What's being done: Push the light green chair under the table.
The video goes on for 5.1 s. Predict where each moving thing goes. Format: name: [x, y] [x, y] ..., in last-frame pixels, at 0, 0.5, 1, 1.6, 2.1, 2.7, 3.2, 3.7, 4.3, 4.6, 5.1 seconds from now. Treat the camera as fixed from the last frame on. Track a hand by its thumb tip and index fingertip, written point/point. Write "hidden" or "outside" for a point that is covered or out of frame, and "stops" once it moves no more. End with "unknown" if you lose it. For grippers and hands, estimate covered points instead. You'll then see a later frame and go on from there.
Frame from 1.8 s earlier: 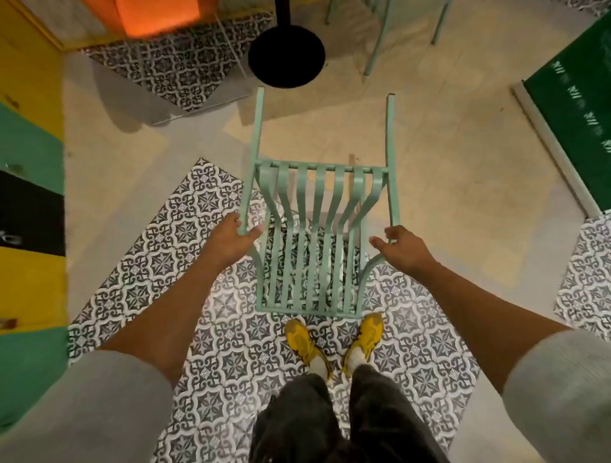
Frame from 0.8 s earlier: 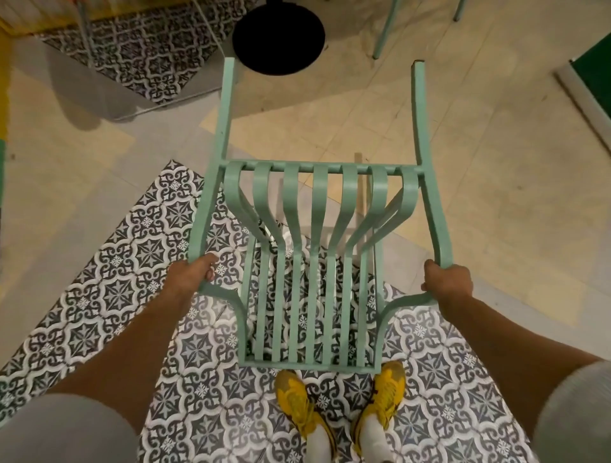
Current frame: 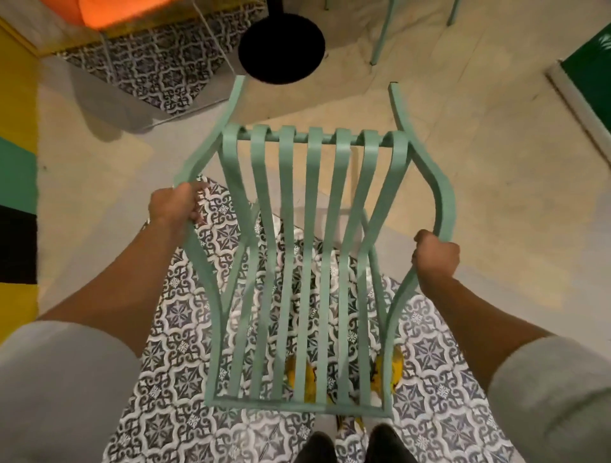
light green slatted armchair: [307, 248] [311, 257] [318, 260] [315, 269] [310, 264] [316, 265] [314, 252] [300, 284] [309, 256] [331, 220] [380, 145]
left hand: [208, 185]/[197, 195] [201, 184]/[199, 206] [219, 242]/[216, 249] [213, 239]/[207, 248] [215, 264]/[220, 282] [213, 242]/[211, 262] [235, 278]/[236, 263] [283, 366]/[261, 323] [269, 335]/[258, 305] [285, 298]/[265, 268] [299, 218]/[300, 210]
right hand: [418, 236]/[422, 247] [436, 195]/[436, 206] [419, 224]/[418, 235] [411, 255]/[413, 274] [411, 236]/[418, 266] [420, 231]/[434, 254] [405, 251]/[404, 251] [370, 344]/[402, 323] [394, 317]/[414, 294] [413, 279]/[418, 258] [455, 192]/[452, 185]

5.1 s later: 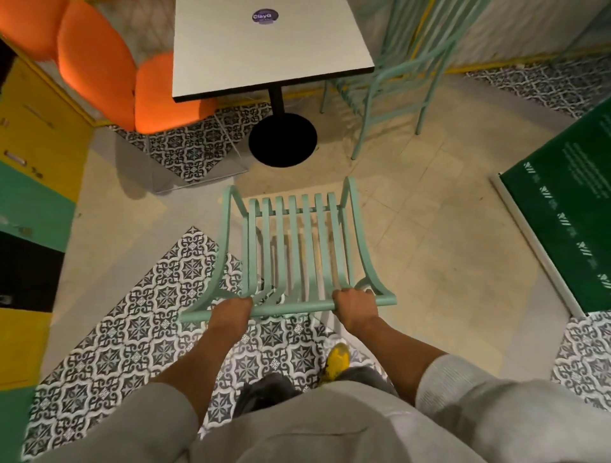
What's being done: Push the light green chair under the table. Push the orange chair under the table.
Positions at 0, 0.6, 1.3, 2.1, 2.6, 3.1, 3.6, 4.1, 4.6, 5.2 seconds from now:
light green slatted armchair: [294, 272] [303, 242] [302, 190] [293, 156] [291, 151] [167, 76] stops
left hand: [242, 311]/[246, 303] [271, 275]/[271, 271] [268, 206]/[272, 204] [258, 159]/[261, 159] [261, 154]/[261, 153] [263, 127]/[257, 130] [217, 26]/outside [144, 8]/outside [4, 22]/outside outside
right hand: [339, 303]/[341, 297] [348, 262]/[351, 257] [343, 188]/[345, 187] [327, 148]/[330, 147] [324, 141]/[327, 142] [315, 121]/[318, 122] [265, 19]/outside outside [31, 0]/outside outside

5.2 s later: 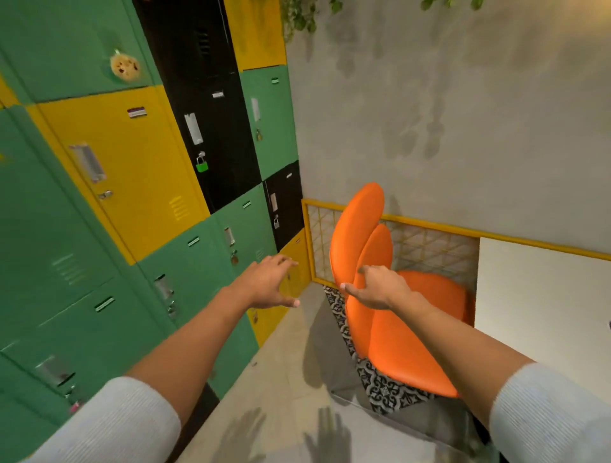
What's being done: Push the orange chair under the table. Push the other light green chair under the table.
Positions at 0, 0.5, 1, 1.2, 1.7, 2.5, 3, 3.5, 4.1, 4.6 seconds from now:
orange padded chair: [382, 301] [382, 301] [387, 281] [384, 280] [385, 293] [400, 278] [408, 278] [406, 281] [441, 320] [441, 320]
left hand: [300, 304]/[296, 259] [311, 241]/[318, 210] [317, 206]/[339, 186] [325, 209]/[353, 194] [341, 207]/[361, 209] [356, 195]/[370, 191] [361, 195]/[376, 192] [367, 192]/[377, 198] [345, 251]/[375, 271] [317, 351]/[359, 383]
right hand: [341, 284]/[363, 277] [324, 235]/[349, 233] [324, 215]/[346, 221] [327, 212]/[346, 222] [336, 212]/[341, 233] [349, 201]/[348, 219] [356, 204]/[352, 218] [359, 201]/[355, 222] [329, 273]/[328, 306] [290, 367]/[284, 433]

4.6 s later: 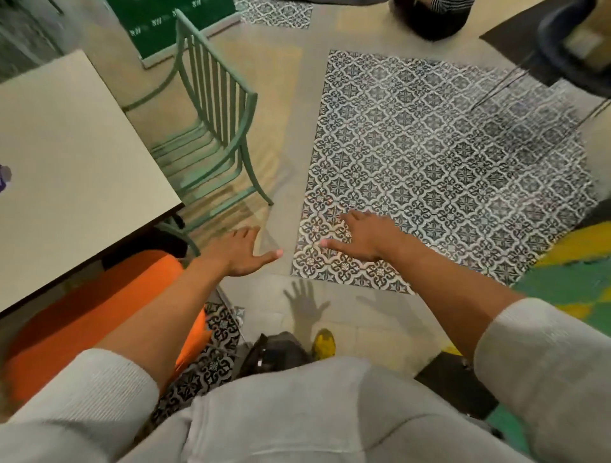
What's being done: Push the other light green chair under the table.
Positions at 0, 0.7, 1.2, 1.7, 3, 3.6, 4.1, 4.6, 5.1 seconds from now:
light green slatted armchair: [24, 38] [24, 38] [24, 38] [24, 38] [24, 38] [24, 38] [24, 38] outside outside
left hand: [283, 250]/[257, 224] [258, 78]/[232, 80] [235, 32]/[211, 47] outside outside outside outside outside outside
right hand: [321, 241]/[343, 209] [292, 76]/[303, 60] [259, 21]/[259, 17] outside outside outside outside outside outside

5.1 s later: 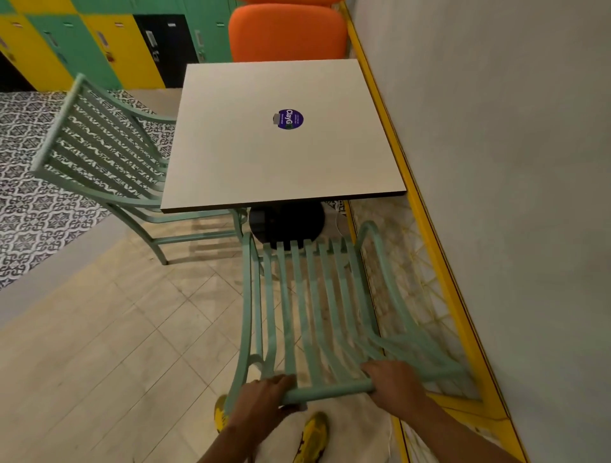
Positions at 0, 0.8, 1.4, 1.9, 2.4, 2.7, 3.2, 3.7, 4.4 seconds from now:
light green slatted armchair: [129, 177] [129, 177] [129, 177] [129, 177] [129, 177] [129, 177] [129, 177] [139, 163] [149, 160]
light green slatted armchair: [320, 329] [313, 304] [319, 299] [311, 288] stops
left hand: [302, 402]/[298, 378] [277, 353]/[284, 336] [290, 366]/[287, 342] [248, 323]/[246, 300] [64, 226]/[77, 203] outside outside/[22, 101] [55, 107]/[84, 104] [73, 100]/[84, 107]
right hand: [364, 385]/[364, 369] [354, 349]/[349, 341] [349, 353]/[353, 341] [288, 332]/[314, 307] [145, 244]/[177, 228] [24, 196]/[73, 186] outside/[43, 149] [32, 143]/[59, 151] [53, 139]/[69, 142]

